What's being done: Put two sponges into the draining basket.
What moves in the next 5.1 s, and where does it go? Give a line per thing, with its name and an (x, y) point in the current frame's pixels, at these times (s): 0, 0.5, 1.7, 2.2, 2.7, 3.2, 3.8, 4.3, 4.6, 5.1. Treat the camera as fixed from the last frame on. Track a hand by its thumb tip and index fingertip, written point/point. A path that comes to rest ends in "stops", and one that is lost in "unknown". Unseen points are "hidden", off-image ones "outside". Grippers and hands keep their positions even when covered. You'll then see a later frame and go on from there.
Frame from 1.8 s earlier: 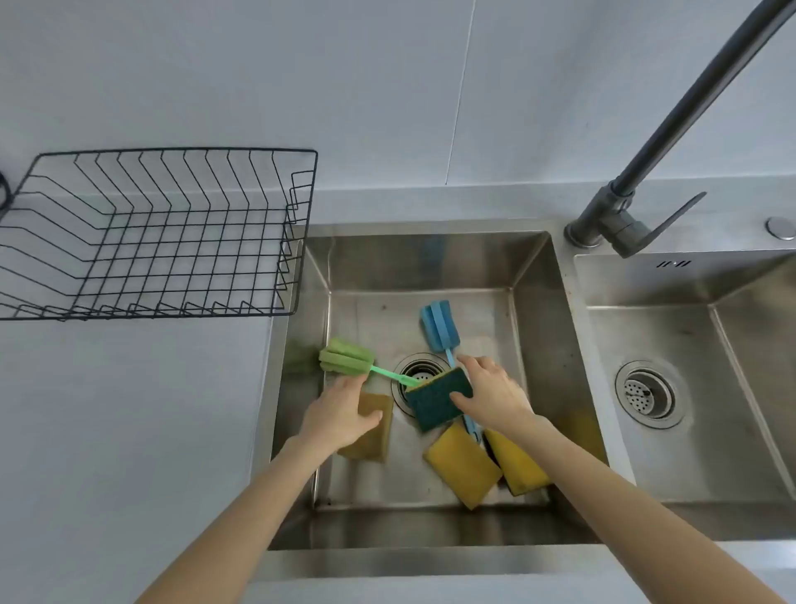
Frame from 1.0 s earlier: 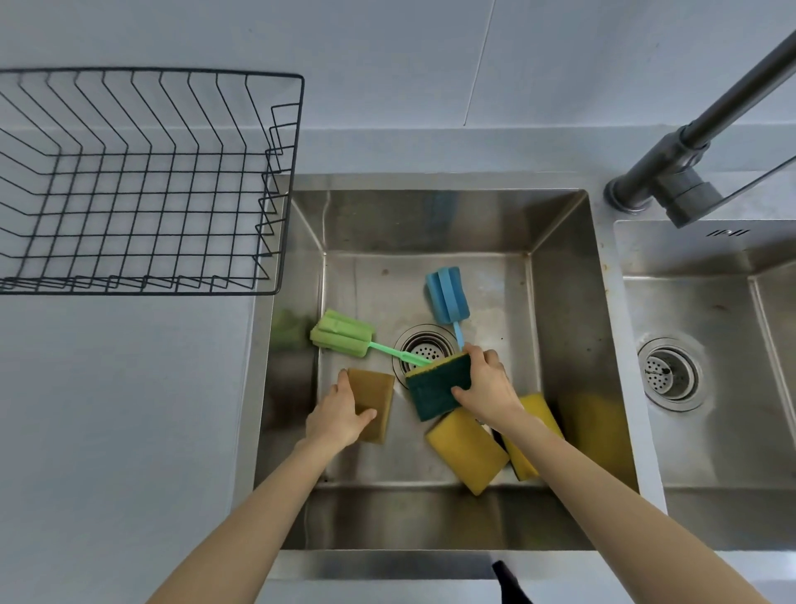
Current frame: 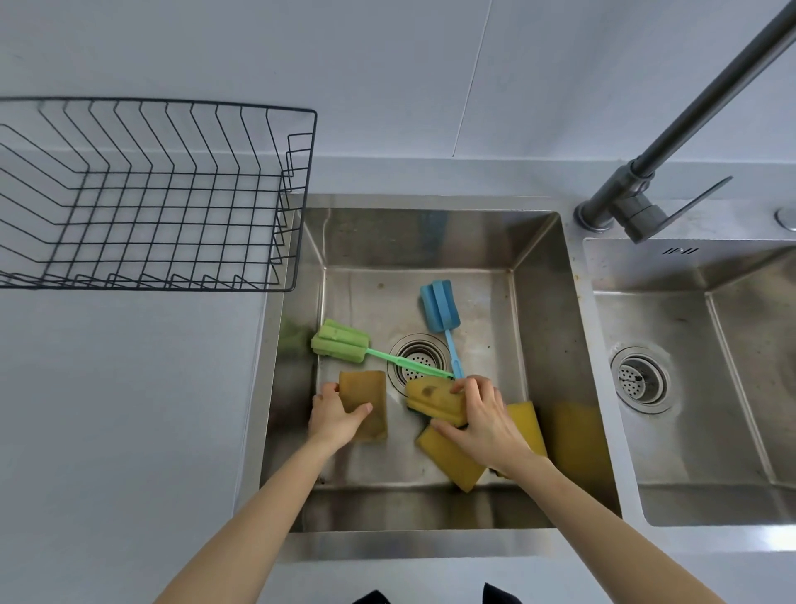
brownish worn sponge: (363, 403) (369, 404) (306, 322) (189, 265) (134, 244) (123, 214) (142, 209) (173, 180) (204, 185) (209, 183)
stained yellow sponge with green pad: (437, 400) (443, 408) (431, 303) (337, 234) (250, 156) (239, 174) (247, 182) stops
left hand: (371, 403)/(337, 384) (374, 402)/(343, 384) (285, 312)/(269, 282) (159, 250)/(145, 231) (87, 229)/(78, 218) (83, 197)/(72, 189) (105, 191)/(93, 184) (149, 160)/(133, 156) (186, 167)/(168, 166) (219, 213)/(190, 158)
right hand: (436, 414)/(449, 388) (440, 413)/(464, 385) (442, 307)/(460, 286) (343, 238)/(372, 227) (243, 149)/(276, 132) (247, 165)/(254, 143) (239, 213)/(221, 163) (249, 210)/(229, 160) (247, 208)/(227, 157) (244, 206)/(233, 153)

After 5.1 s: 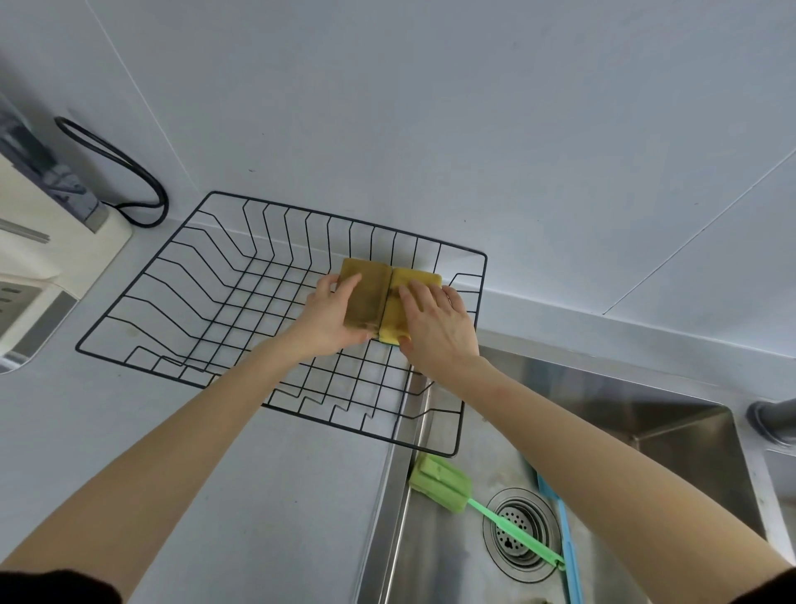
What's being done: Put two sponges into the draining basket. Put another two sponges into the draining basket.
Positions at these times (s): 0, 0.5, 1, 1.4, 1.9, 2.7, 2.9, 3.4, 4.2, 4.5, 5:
dark yellow sponge: outside outside outside outside outside outside outside outside (511, 581) (502, 541) (503, 497)
bright yellow sponge: outside outside outside outside outside outside outside outside outside outside (613, 586)
left hand: (371, 331)/(356, 271) (369, 329)/(361, 271) (441, 350)/(439, 273) (564, 476)/(565, 382) outside/(624, 528) outside/(558, 591) outside outside outside/(521, 554) (538, 600)/(497, 534) (536, 570)/(494, 493)
right hand: (397, 330)/(400, 278) (395, 337)/(398, 280) (481, 370)/(488, 304) (607, 492)/(622, 410) outside/(675, 541) outside/(617, 600) outside/(622, 601) outside/(633, 592) outside/(645, 596) outside/(646, 584) (653, 592)/(672, 553)

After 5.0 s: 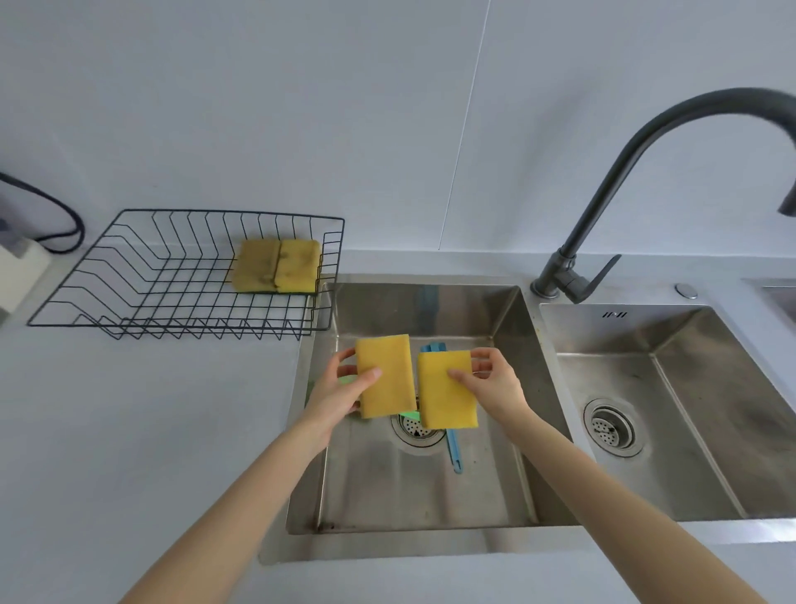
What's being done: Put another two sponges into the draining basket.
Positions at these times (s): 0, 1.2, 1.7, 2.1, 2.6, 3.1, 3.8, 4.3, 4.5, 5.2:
dark yellow sponge: (386, 375) (186, 280) (147, 260) (142, 261) (139, 262) (159, 252) (181, 263) (182, 260) (181, 259) (174, 262)
bright yellow sponge: (448, 390) (280, 249) (215, 240) (207, 256) (207, 262) (214, 262) stops
left hand: (378, 366)/(357, 344) (159, 267)/(148, 265) (124, 250)/(118, 253) (120, 253)/(109, 254) (115, 251)/(105, 256) (138, 237)/(128, 242) (186, 264)/(163, 243) (192, 265)/(174, 242) (190, 265)/(172, 242) (251, 237)/(238, 199)
right hand: (449, 364)/(466, 350) (290, 226)/(302, 221) (227, 223)/(240, 219) (212, 235)/(227, 230) (202, 266)/(202, 236) (215, 284)/(202, 250) (216, 284)/(204, 247) (218, 286)/(210, 243) (214, 280)/(212, 238) (292, 256)/(294, 212)

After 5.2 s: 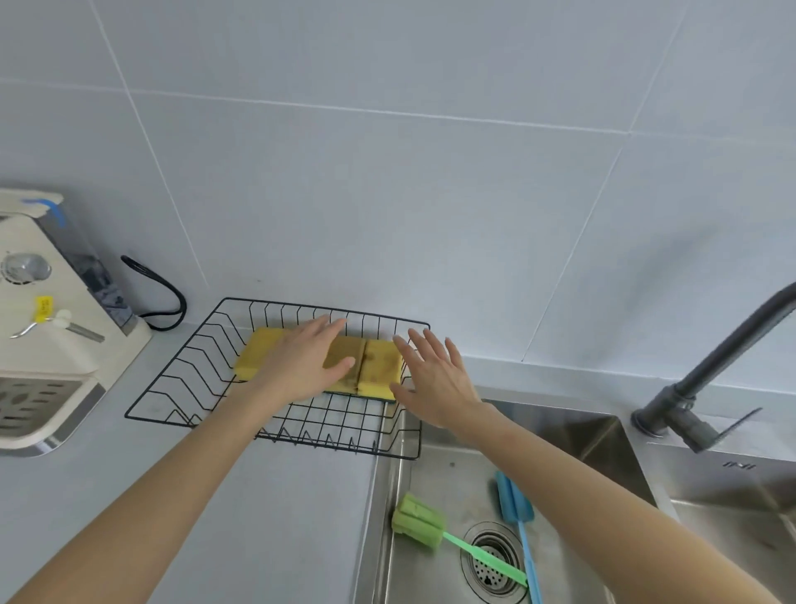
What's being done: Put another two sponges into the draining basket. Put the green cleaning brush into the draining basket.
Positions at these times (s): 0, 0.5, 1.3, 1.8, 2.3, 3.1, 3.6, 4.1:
green sponge-head cleaning brush: (454, 540) (454, 540) (454, 540) (448, 537) (448, 541) (508, 505) (492, 434) (405, 385)
left hand: (356, 355)/(346, 313) (456, 419)/(449, 362) (482, 521)/(477, 473) (445, 547)/(448, 500) (430, 522)/(441, 502) (489, 497)/(491, 469) (464, 424)/(466, 395) (365, 389)/(363, 366)
right hand: (393, 377)/(397, 328) (475, 427)/(478, 373) (506, 520)/(501, 479) (505, 562)/(495, 536) (513, 561)/(493, 549) (576, 526)/(576, 517) (576, 454)/(567, 442) (497, 385)/(494, 373)

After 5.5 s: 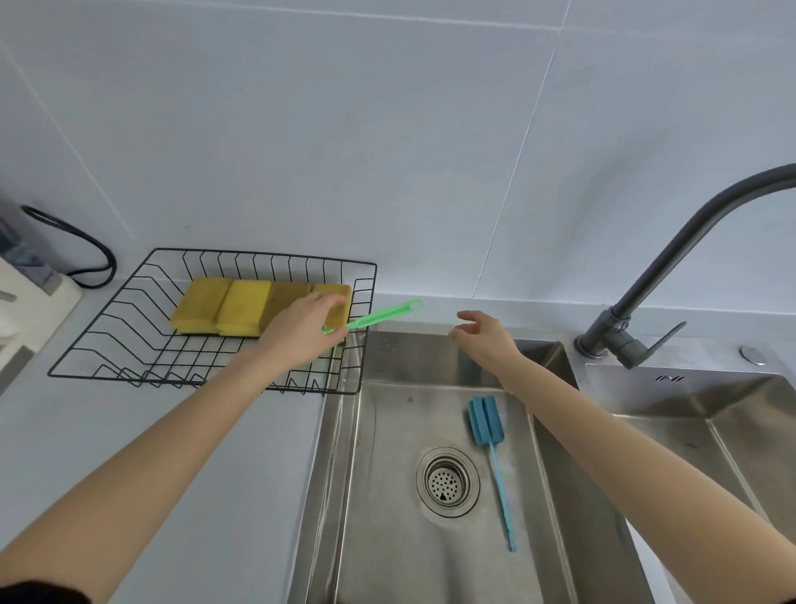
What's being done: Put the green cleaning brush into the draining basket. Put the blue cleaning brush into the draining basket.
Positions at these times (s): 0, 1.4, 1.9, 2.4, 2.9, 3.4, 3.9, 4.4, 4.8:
blue sponge-head cleaning brush: (495, 467) (497, 464) (494, 459) (473, 454) (494, 419) (488, 374) (372, 335) (339, 347) (340, 344)
left hand: (348, 325)/(348, 294) (483, 443)/(500, 413) (475, 438)/(498, 415) (431, 463)/(453, 437) (449, 416)/(456, 395) (441, 377)/(437, 354) (315, 337)/(318, 314) (289, 355)/(287, 332) (285, 350)/(290, 327)
right hand: (453, 327)/(457, 310) (501, 491)/(507, 489) (507, 486)/(506, 481) (507, 476)/(499, 468) (558, 441)/(560, 446) (569, 370)/(568, 374) (444, 314)/(437, 318) (406, 322)/(401, 329) (405, 321)/(402, 325)

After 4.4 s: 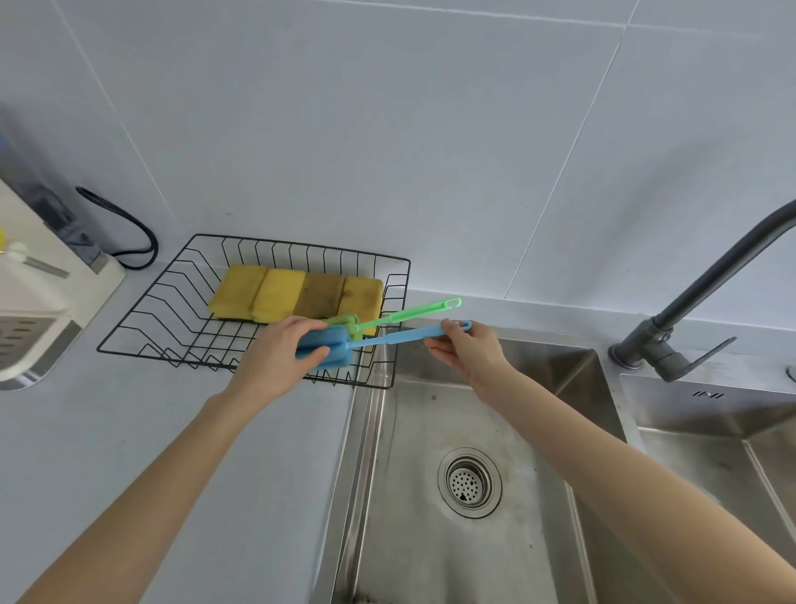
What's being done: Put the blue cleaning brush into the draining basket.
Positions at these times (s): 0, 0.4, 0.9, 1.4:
left hand: (326, 346)/(324, 323) (322, 340)/(327, 318) (322, 356)/(325, 339) (324, 361)/(326, 340)
right hand: (442, 320)/(437, 327) (441, 319)/(437, 322) (427, 333)/(427, 336) (426, 338)/(424, 336)

